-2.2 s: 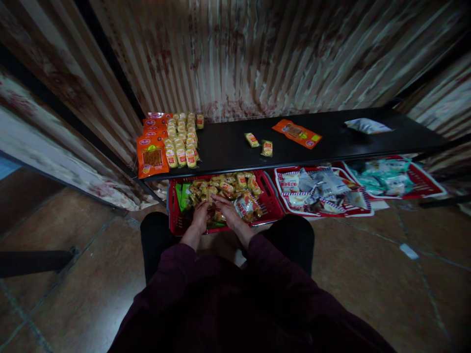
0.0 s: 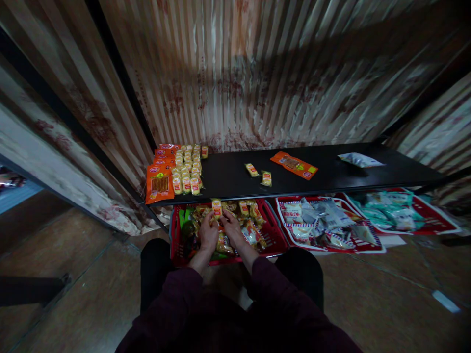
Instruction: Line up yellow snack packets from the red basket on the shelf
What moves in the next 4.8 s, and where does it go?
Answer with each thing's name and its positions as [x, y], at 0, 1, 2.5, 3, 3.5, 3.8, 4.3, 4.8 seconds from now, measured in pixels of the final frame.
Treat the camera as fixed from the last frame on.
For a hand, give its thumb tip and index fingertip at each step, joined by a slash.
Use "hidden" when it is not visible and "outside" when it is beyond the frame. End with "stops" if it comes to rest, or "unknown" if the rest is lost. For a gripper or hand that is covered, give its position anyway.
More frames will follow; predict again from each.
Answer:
yellow snack packet with red label: [216, 208] [213, 193] [213, 182] [212, 176] [214, 174] [212, 172] [212, 169] [212, 167]
left hand: [214, 222]/[216, 213] [211, 205]/[213, 197] [210, 192]/[211, 184] [211, 188]/[211, 181] [211, 183]/[212, 176] [211, 181]/[212, 175] [212, 178]/[212, 170] [212, 172]/[212, 168]
right hand: [220, 215]/[218, 209] [217, 200]/[215, 196] [217, 187]/[216, 186] [218, 182]/[216, 180] [217, 180]/[215, 179] [216, 178]/[215, 176] [216, 175]/[215, 174] [216, 173]/[215, 170]

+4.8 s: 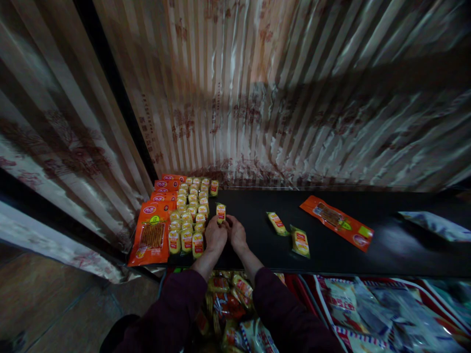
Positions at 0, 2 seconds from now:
yellow snack packet with red label: [221, 214] [216, 195]
left hand: [221, 225]/[221, 217] [220, 198]/[223, 193]
right hand: [225, 222]/[224, 217] [220, 206]/[219, 199]

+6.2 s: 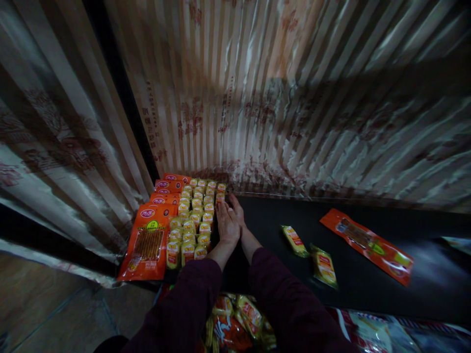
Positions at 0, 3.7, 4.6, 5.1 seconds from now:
yellow snack packet with red label: [220, 200] [219, 220] stops
left hand: [229, 210]/[225, 203] outside/[213, 346] outside/[219, 348] outside
right hand: [225, 203]/[227, 193] outside/[220, 341] outside/[231, 350] outside

